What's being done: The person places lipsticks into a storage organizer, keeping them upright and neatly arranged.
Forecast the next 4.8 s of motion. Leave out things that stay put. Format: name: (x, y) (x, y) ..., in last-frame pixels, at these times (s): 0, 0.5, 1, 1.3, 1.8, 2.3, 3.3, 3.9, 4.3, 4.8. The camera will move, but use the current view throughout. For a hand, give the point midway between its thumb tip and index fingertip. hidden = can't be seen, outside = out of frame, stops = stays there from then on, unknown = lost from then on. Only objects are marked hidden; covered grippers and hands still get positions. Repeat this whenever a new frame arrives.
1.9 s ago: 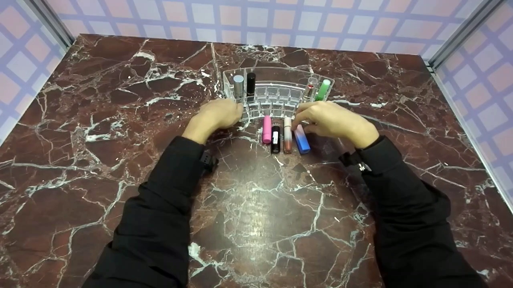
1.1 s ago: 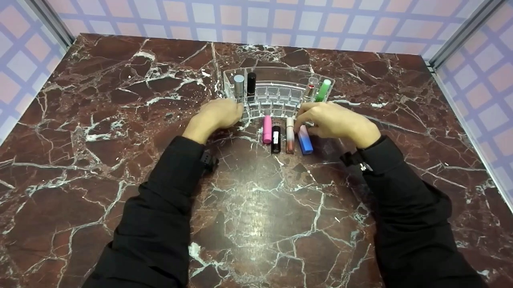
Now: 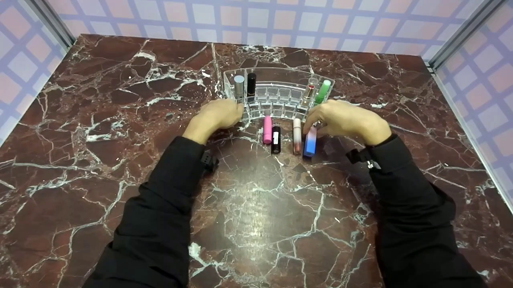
blue and pink gradient lipstick: (310, 142) (311, 141) (313, 134) (315, 122) (308, 103) (296, 102) (287, 104) stops
left hand: (235, 109) (236, 109) (235, 107) (235, 106) (244, 104) (270, 103) (273, 107) (270, 104) (269, 103) (269, 110)
right hand: (307, 132) (308, 130) (311, 123) (314, 114) (311, 99) (304, 101) (295, 106) (293, 106) (294, 103) (293, 101)

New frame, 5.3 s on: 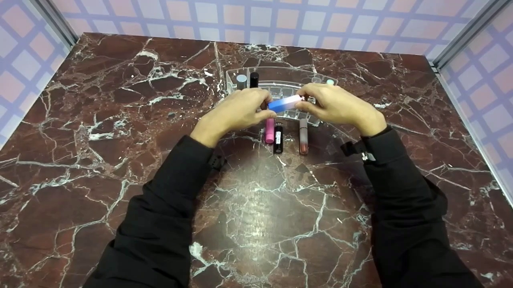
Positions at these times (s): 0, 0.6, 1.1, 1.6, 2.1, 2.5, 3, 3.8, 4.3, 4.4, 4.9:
blue and pink gradient lipstick: (285, 103) (285, 106) (286, 108) (288, 110) (290, 111) (293, 113) (294, 113) (294, 111) (297, 97) (300, 92) (306, 83)
left hand: (270, 111) (271, 115) (273, 119) (276, 124) (280, 128) (283, 131) (285, 130) (283, 129) (268, 120) (260, 116) (241, 107)
right hand: (295, 102) (294, 102) (294, 102) (295, 100) (294, 99) (293, 99) (293, 99) (294, 97) (300, 83) (302, 80) (310, 70)

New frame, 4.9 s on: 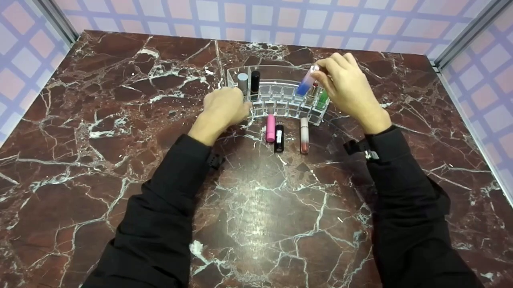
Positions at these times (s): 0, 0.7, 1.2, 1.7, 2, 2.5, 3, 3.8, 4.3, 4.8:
right hand: (311, 69) (307, 73) (306, 78) (306, 77) (306, 76) (310, 69) (315, 85) (321, 114) stops

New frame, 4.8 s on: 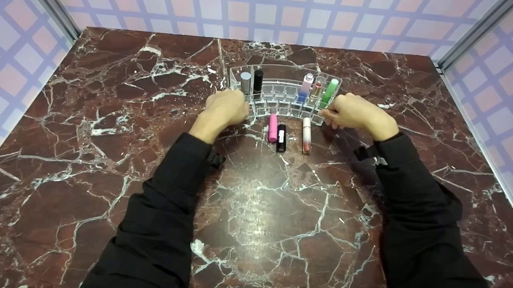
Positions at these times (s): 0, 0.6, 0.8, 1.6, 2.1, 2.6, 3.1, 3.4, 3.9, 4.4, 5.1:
hot pink lipstick: (273, 128) (273, 128) (273, 128) (273, 128) (275, 129) (275, 134) (263, 140) (263, 140) (265, 138) (266, 127) (277, 102)
black lipstick with white label: (281, 138) (281, 138) (281, 138) (281, 138) (287, 138) (295, 139) stops
left hand: (239, 106) (244, 104) (249, 106) (265, 118) (267, 119) (267, 126) (263, 129) (263, 126) (261, 124) (261, 115) (275, 95)
right hand: (321, 117) (322, 117) (322, 117) (322, 117) (322, 117) (322, 117) (321, 117) (322, 117) (322, 117) (322, 117) (316, 106)

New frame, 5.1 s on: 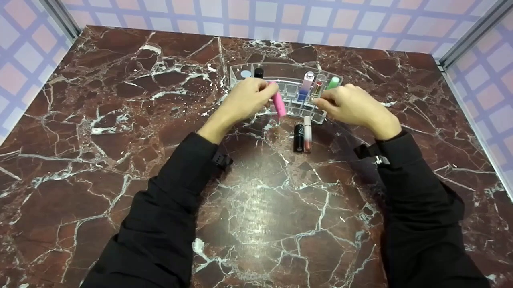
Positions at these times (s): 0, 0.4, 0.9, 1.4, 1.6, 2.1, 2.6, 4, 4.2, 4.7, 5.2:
hot pink lipstick: (277, 100) (287, 89) (293, 92) (292, 95) (293, 95) (293, 96) (292, 98) (279, 79) (277, 80) (270, 77) (273, 78)
left hand: (275, 93) (282, 82) (287, 83) (288, 83) (289, 83) (290, 83) (291, 84) (279, 68) (276, 67) stops
right hand: (317, 104) (297, 100) (297, 109) (296, 112) (297, 113) (295, 114) (292, 117) (313, 110) (317, 114) stops

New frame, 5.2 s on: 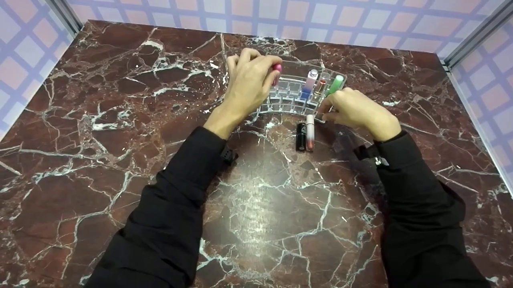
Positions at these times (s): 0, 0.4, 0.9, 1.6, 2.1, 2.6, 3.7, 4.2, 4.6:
left hand: (276, 64) (273, 63) (274, 64) (275, 69) (275, 68) (272, 63) (246, 66) (243, 78) (241, 90)

